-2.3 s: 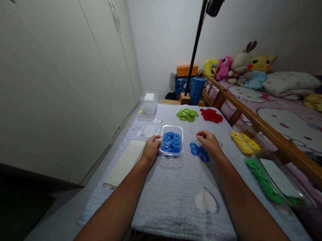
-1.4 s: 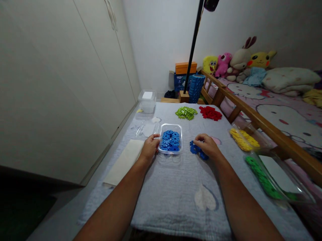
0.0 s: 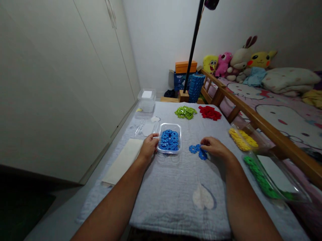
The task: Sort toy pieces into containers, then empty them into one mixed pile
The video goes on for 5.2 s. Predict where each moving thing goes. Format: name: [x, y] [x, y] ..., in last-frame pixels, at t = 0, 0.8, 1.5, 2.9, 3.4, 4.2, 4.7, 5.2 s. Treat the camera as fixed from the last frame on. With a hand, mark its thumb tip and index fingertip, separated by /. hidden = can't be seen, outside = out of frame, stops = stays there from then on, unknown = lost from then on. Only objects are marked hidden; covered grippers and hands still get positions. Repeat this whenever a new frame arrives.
blue gear-shaped toy piece: [202, 150] [198, 140] hidden hidden hidden hidden hidden hidden
blue gear-shaped toy piece: [198, 147] [198, 147] [198, 147] [171, 138] hidden hidden hidden hidden
right hand: [201, 147]/[201, 147] [198, 139]/[199, 139] [187, 132]/[184, 128] [172, 137]/[171, 137] [193, 137]/[192, 137] [194, 142]/[195, 142] [175, 131]/[175, 130] [198, 138]/[198, 137]

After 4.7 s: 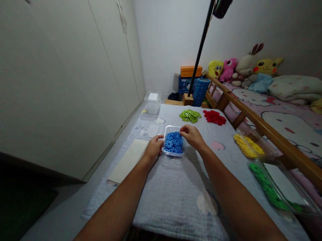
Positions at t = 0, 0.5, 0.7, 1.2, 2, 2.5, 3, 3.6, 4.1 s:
clear lid with white label: [152, 131] [152, 131] [152, 131] [152, 131] [152, 131] [152, 130] [153, 129] [156, 122] [177, 133]
left hand: [166, 141]/[165, 138] [165, 141]/[166, 138] [165, 142]/[165, 138] [166, 142]/[166, 138] [167, 141]/[168, 138] [156, 141]/[155, 138] [157, 140]/[158, 140] [148, 129]/[147, 130] [168, 139]/[165, 141]
right hand: [180, 133]/[180, 132] [202, 142]/[202, 141] [209, 160]/[208, 155] [209, 160]/[211, 158] [187, 135]/[187, 136] [195, 143]/[194, 145] [195, 144]/[194, 146] [198, 140]/[196, 141] [190, 140]/[195, 129]

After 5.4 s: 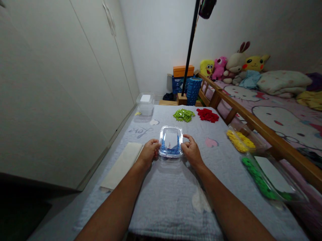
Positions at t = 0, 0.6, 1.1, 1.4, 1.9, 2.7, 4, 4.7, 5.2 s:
clear plastic container of blue pieces: [171, 145] [171, 144] [171, 145] [171, 144] [171, 144] [169, 141] [162, 128] stops
clear lid with white label: [171, 141] [171, 140] [171, 141] [171, 140] [171, 140] [169, 137] [162, 125] stops
left hand: [161, 145]/[159, 145] [161, 144]/[158, 145] [162, 144]/[158, 143] [163, 144]/[158, 143] [163, 144]/[159, 143] [160, 139]/[158, 140] [160, 143]/[157, 131] stops
right hand: [182, 145]/[182, 137] [182, 145]/[182, 136] [180, 144]/[182, 137] [177, 149]/[180, 143] [176, 152]/[178, 145] [175, 147]/[175, 141] [204, 117]/[215, 112] [205, 109]/[210, 108] unknown

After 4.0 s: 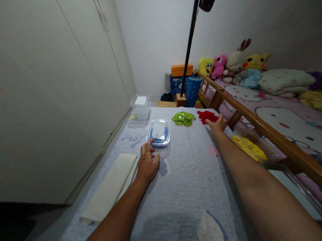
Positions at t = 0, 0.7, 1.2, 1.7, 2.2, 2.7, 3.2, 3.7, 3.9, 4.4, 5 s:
bunch of red toy pieces: [208, 117] [206, 118] [206, 119] [206, 120] [206, 127] [203, 136] [203, 140] [203, 146] [203, 147] [203, 150] [206, 158]
right hand: [206, 121]/[218, 115] [207, 111]/[212, 110] unknown

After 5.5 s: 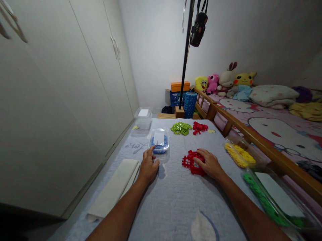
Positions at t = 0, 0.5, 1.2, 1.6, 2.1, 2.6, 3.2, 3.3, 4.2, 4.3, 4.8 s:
bunch of red toy pieces: [194, 163] [193, 162] [193, 162] [193, 163] [189, 162] stops
right hand: [195, 157]/[194, 152] [195, 158]/[194, 154] [195, 159]/[193, 156] [195, 160]/[194, 159] [190, 165]/[187, 156] [190, 167]/[187, 159] [191, 163]/[188, 155] [190, 165]/[186, 157] stops

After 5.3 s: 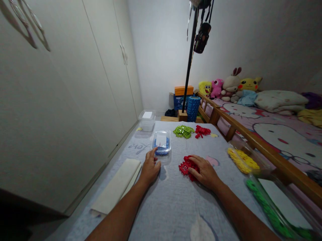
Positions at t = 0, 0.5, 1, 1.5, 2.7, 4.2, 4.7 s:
bunch of red toy pieces: [189, 167] [189, 168] [190, 169] [196, 170] [196, 170] [194, 174] [194, 175]
small red toy piece: [197, 137] [197, 137] [197, 137] [197, 136] [192, 157] hidden hidden
right hand: [189, 168]/[187, 159] [189, 169]/[187, 160] [191, 166]/[187, 161] [198, 141]/[196, 135] [193, 156]/[191, 155] [189, 163]/[184, 158] [189, 163]/[187, 163]

